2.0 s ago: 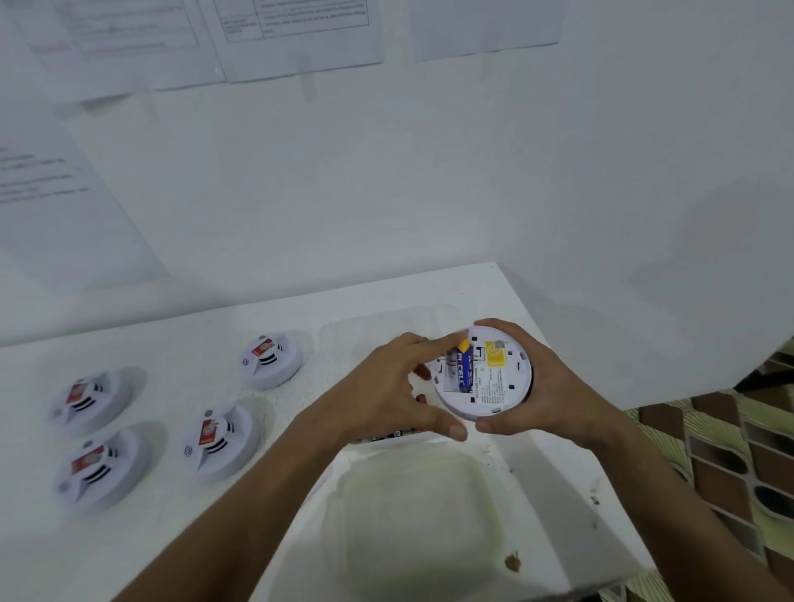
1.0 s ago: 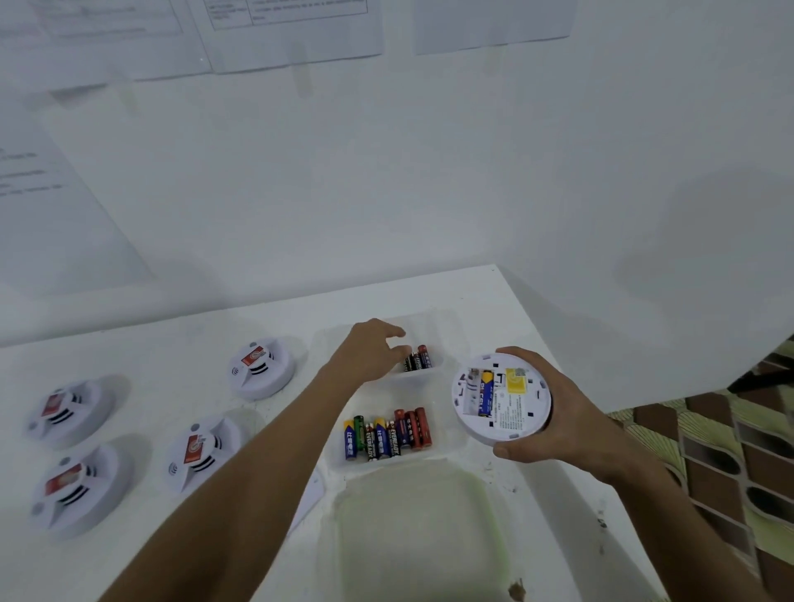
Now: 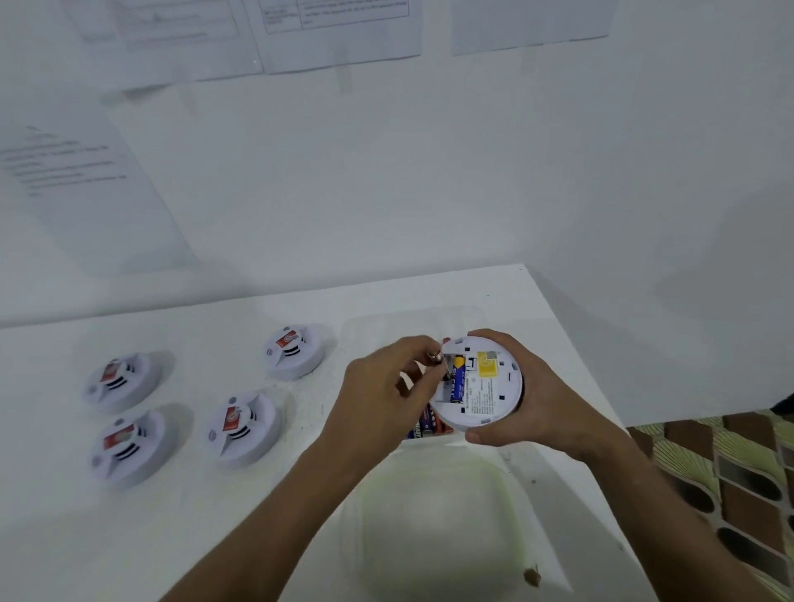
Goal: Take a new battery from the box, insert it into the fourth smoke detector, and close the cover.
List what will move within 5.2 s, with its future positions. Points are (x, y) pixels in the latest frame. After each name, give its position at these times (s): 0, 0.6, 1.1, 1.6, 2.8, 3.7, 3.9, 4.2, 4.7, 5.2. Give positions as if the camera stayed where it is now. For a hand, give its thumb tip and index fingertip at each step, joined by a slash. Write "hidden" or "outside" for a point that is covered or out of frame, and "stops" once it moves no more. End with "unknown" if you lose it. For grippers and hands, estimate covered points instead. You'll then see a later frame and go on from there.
white round smoke detector: (476, 382) (396, 399) (354, 427) (381, 424) (180, 422) (168, 403) (161, 413) (169, 423) (174, 421) (155, 412)
white plastic cover plate: (329, 478) (329, 478) (329, 478) (321, 463) (233, 408) (235, 388) (239, 397) (245, 404) (240, 410) hidden
black AA battery: (434, 360) (360, 402) (319, 429) (349, 429) hidden hidden hidden hidden hidden hidden
blue and yellow AA battery: (458, 379) (379, 399) (338, 427) (365, 423) hidden hidden hidden hidden hidden hidden
left hand: (440, 366)/(444, 355) (375, 423)/(343, 358) (331, 447)/(302, 393) (320, 506)/(289, 482) (131, 468)/(152, 382) (123, 439)/(142, 372) (127, 452)/(151, 378) (128, 462)/(151, 389) (126, 444)/(133, 353) (122, 467)/(139, 368)
right hand: (470, 438)/(462, 346) (401, 462)/(377, 364) (364, 491)/(334, 391) (393, 490)/(363, 388) (172, 490)/(180, 373) (152, 461)/(164, 357) (148, 471)/(155, 366) (166, 483)/(156, 383) (179, 475)/(160, 362) (156, 472)/(181, 364)

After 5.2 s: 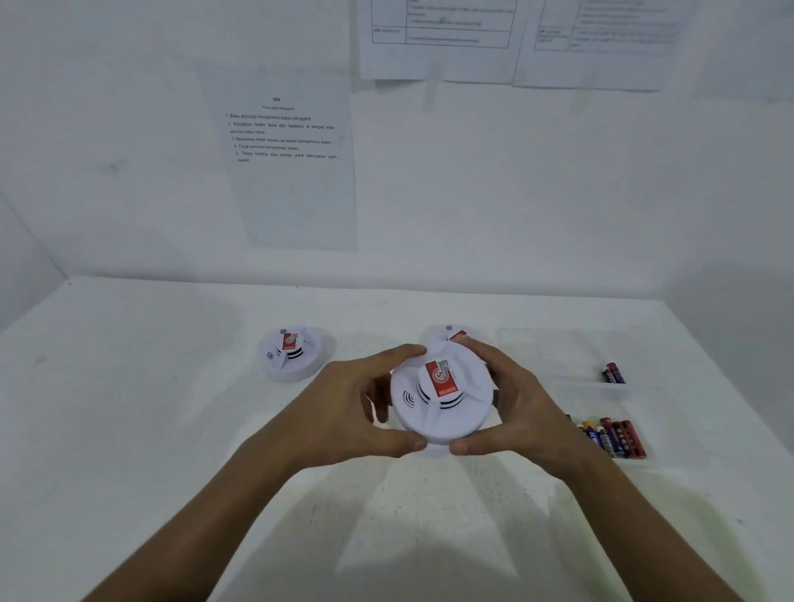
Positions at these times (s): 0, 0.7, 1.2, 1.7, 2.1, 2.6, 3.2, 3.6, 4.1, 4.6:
white round smoke detector: (442, 392) (419, 377) (414, 372) (415, 370) (408, 366) (411, 363) (407, 362) (406, 360) (402, 357) (389, 343)
left hand: (423, 440)/(428, 346) (399, 416)/(415, 337) (393, 411)/(409, 330) (395, 407)/(404, 318) (389, 401)/(401, 314) (390, 402)/(396, 312) (387, 398)/(393, 311) (385, 397)/(392, 309) (381, 395)/(390, 307) (376, 379)/(386, 308)
right hand: (450, 450)/(446, 349) (424, 433)/(429, 337) (417, 426)/(426, 333) (415, 419)/(428, 331) (411, 412)/(423, 329) (414, 407)/(425, 327) (408, 407)/(419, 325) (408, 405)/(417, 322) (404, 402)/(412, 320) (390, 386)/(398, 309)

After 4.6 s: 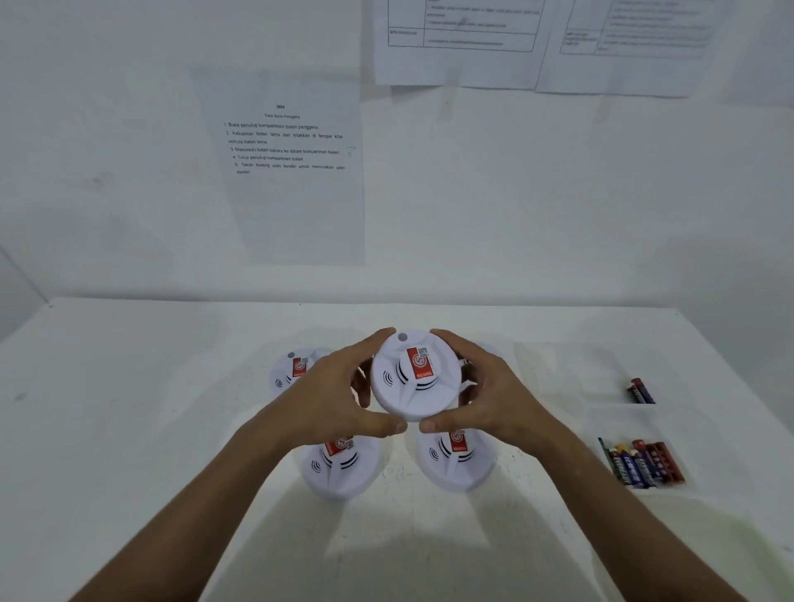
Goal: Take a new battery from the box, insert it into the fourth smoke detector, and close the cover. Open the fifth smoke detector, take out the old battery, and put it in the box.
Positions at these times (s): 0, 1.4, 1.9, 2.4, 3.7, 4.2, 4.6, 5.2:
white round smoke detector: (416, 375) (391, 372) stops
white round smoke detector: (481, 362) (481, 362) (482, 365) (562, 360) (716, 447) (695, 468) (729, 479) (729, 453)
white plastic cover plate: hidden hidden hidden (535, 360) (708, 442) (696, 461) (703, 468) (624, 445)
left hand: (406, 418)/(414, 337) (418, 356)/(409, 313) (465, 390)/(456, 358) (526, 369)/(521, 309) (713, 483)/(673, 418) (713, 506)/(650, 440) (708, 510)/(661, 434) (646, 494)/(582, 442)
right hand: (420, 424)/(423, 336) (433, 374)/(454, 319) (477, 400)/(492, 338) (545, 404)/(536, 320) (678, 498)/(661, 394) (673, 522)/(635, 413) (708, 534)/(659, 423) (705, 510)/(678, 404)

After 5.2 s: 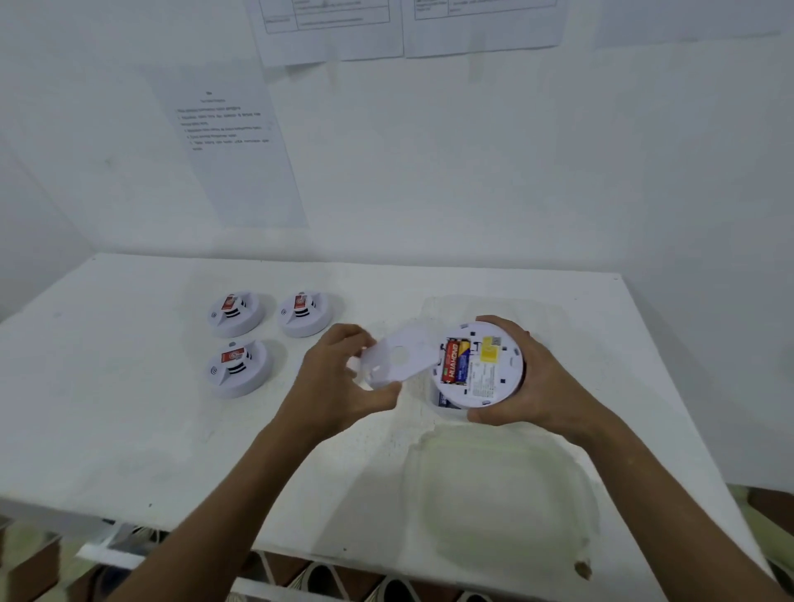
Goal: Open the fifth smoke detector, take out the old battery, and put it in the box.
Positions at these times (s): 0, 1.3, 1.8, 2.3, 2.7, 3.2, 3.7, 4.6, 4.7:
white round smoke detector: (478, 365) (479, 382) (506, 354) (580, 337) (625, 383) (624, 399) (585, 394) (577, 394) (573, 393)
white plastic cover plate: (399, 355) (398, 422) stops
red AA battery: (450, 360) (452, 378) (479, 347) (523, 312) (525, 393) (531, 404) stops
blue and yellow AA battery: (463, 362) (464, 379) (491, 351) (564, 332) (607, 377) (604, 392) (567, 386) (555, 382) (555, 382)
left hand: (405, 393)/(380, 355) (456, 403)/(455, 371) (481, 365)/(489, 352) (511, 314)/(517, 313) (524, 375)/(528, 373) (530, 378)/(526, 370) (565, 395)/(577, 362) (556, 392)/(558, 364) (559, 392)/(556, 364)
right hand: (473, 420)/(470, 330) (481, 435)/(467, 347) (499, 402)/(497, 322) (563, 385)/(576, 307) (605, 434)/(624, 352) (603, 452)/(619, 365) (570, 447)/(579, 351) (560, 441)/(569, 355) (560, 437)/(566, 356)

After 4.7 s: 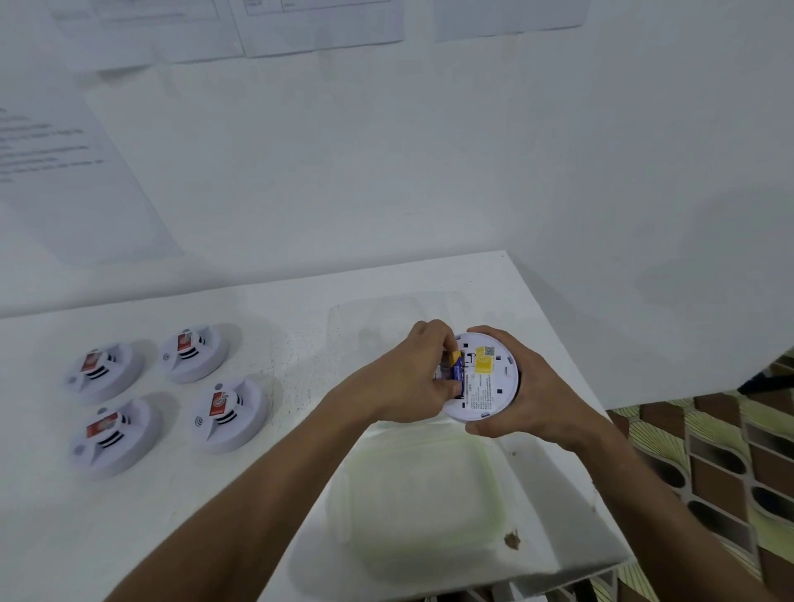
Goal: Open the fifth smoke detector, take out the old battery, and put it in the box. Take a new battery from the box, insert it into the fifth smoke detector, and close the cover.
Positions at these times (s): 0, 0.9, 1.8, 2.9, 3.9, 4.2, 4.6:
white round smoke detector: (474, 377) (505, 373) (503, 357) (485, 363) (499, 362) stops
blue and yellow AA battery: (457, 370) (432, 384) (437, 390) stops
black Eveready AA battery: (425, 334) (425, 334) (425, 336) (468, 355) (485, 359) stops
left hand: (461, 380)/(454, 353) (443, 376)/(431, 369) (426, 323)/(417, 314) (468, 334)/(475, 325) (456, 314)/(452, 284) (439, 315)/(429, 303) (436, 329)/(430, 324)
right hand: (469, 422)/(463, 342) (496, 422)/(499, 341) (493, 404)/(498, 327) (478, 415)/(476, 328) (494, 414)/(490, 330) stops

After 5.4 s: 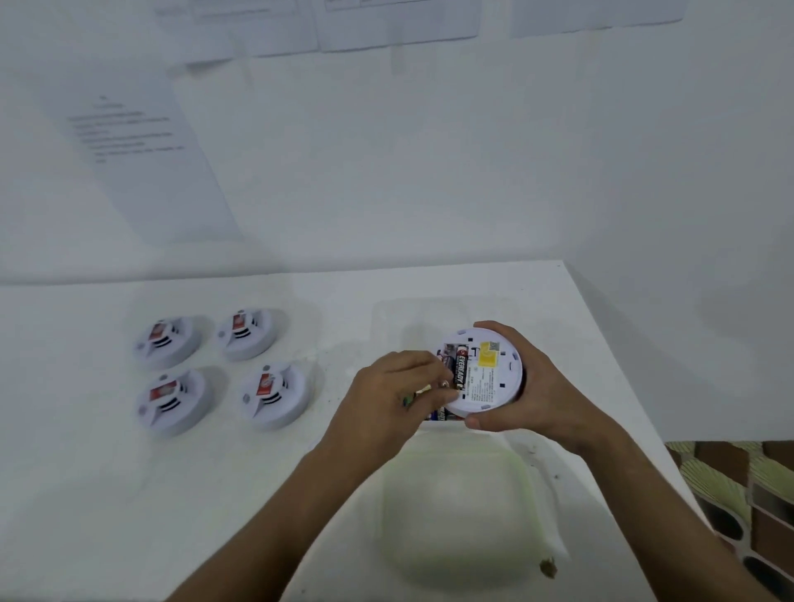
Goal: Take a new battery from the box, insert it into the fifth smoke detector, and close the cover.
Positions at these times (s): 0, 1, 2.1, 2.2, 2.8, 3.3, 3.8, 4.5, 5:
white round smoke detector: (478, 371) (421, 399) (424, 397) (429, 396) (436, 393) (442, 399) (432, 398) (408, 393) (400, 386)
white plastic cover plate: (358, 448) (358, 448) (419, 393) (426, 390) (434, 388) (439, 393) (440, 393) hidden hidden
black Eveready AA battery: (462, 366) (406, 397) hidden hidden hidden hidden hidden hidden hidden
navy and red AA battery: (444, 366) (393, 398) hidden hidden hidden hidden hidden hidden hidden
left hand: (449, 386)/(447, 379) (353, 411)/(331, 378) (417, 434)/(403, 368) (423, 431)/(409, 365) (427, 429)/(422, 359) (416, 427)/(423, 363) (408, 419)/(391, 328) (405, 443)/(394, 347) (392, 433)/(386, 341)
right hand: (472, 427)/(467, 338) (425, 460)/(407, 363) (429, 461)/(410, 355) (433, 460)/(416, 356) (439, 455)/(418, 357) (452, 462)/(417, 364) (440, 454)/(426, 341) (421, 447)/(413, 347) (413, 437)/(405, 341)

